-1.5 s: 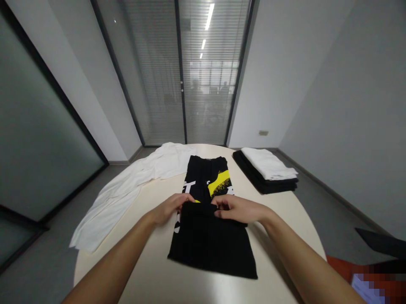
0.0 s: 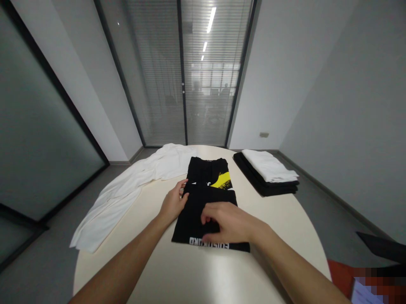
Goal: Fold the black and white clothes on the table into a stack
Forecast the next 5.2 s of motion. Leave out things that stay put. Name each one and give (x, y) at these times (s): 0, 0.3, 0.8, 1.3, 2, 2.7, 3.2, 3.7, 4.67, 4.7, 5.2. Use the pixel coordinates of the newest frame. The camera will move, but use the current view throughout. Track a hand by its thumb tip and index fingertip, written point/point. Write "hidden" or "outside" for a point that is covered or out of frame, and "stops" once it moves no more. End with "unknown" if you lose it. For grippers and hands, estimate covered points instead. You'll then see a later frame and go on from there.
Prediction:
black T-shirt with yellow and white print: (209, 201) (209, 201) (206, 233) (208, 235) (207, 230) stops
left hand: (188, 193)/(189, 180) (187, 196)/(188, 182) (185, 190)/(186, 185) (189, 187)/(189, 178) (188, 182)/(189, 173) (195, 188)/(199, 180) (199, 190)/(199, 181) (200, 188)/(197, 190) (190, 237)/(191, 226) (190, 237)/(191, 227) (192, 224)/(190, 219)
right hand: (205, 234)/(204, 222) (209, 242)/(201, 240) outside (225, 179)/(227, 176) (219, 176)/(218, 172) (207, 182)/(205, 180) (205, 180)/(205, 181) (211, 180)/(212, 184) (232, 239)/(228, 229) (233, 240)/(228, 229) (231, 227)/(235, 217)

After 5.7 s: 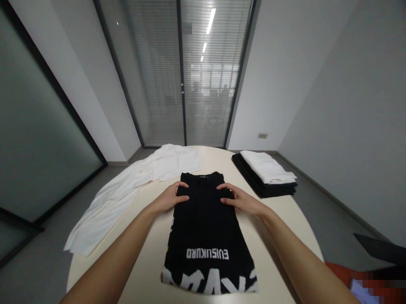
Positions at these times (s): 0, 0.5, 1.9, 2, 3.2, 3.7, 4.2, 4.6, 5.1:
black T-shirt with yellow and white print: (206, 230) (206, 229) (206, 216) (206, 217) (204, 213) stops
left hand: (190, 198)/(188, 189) (184, 202)/(181, 193) (187, 182)/(186, 169) (189, 186)/(186, 172) (183, 184)/(186, 174) (191, 189)/(194, 178) (199, 207)/(201, 191) (200, 209)/(199, 188) (179, 184)/(179, 178)
right hand: (221, 200)/(219, 191) (224, 210)/(227, 201) unknown

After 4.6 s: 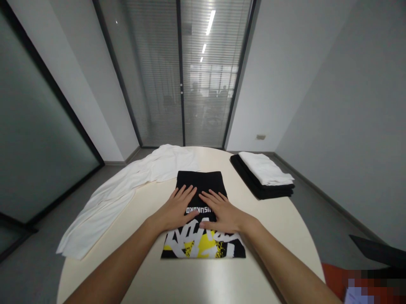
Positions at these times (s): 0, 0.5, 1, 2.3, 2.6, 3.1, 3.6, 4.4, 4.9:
black T-shirt with yellow and white print: (202, 215) (202, 214) (202, 215) (202, 213) (202, 213) (203, 226) (203, 230) stops
left hand: (197, 211)/(196, 189) (177, 185)/(177, 179) (178, 188)/(177, 190) (178, 181)/(182, 177) (176, 182)/(177, 179) (173, 216)/(176, 216) (168, 232)/(175, 232) (168, 235)/(170, 229) (185, 198)/(182, 201)

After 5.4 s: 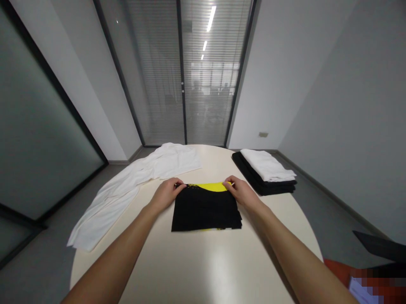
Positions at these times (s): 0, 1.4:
right hand: (224, 184)/(224, 186) (214, 228)/(203, 204)

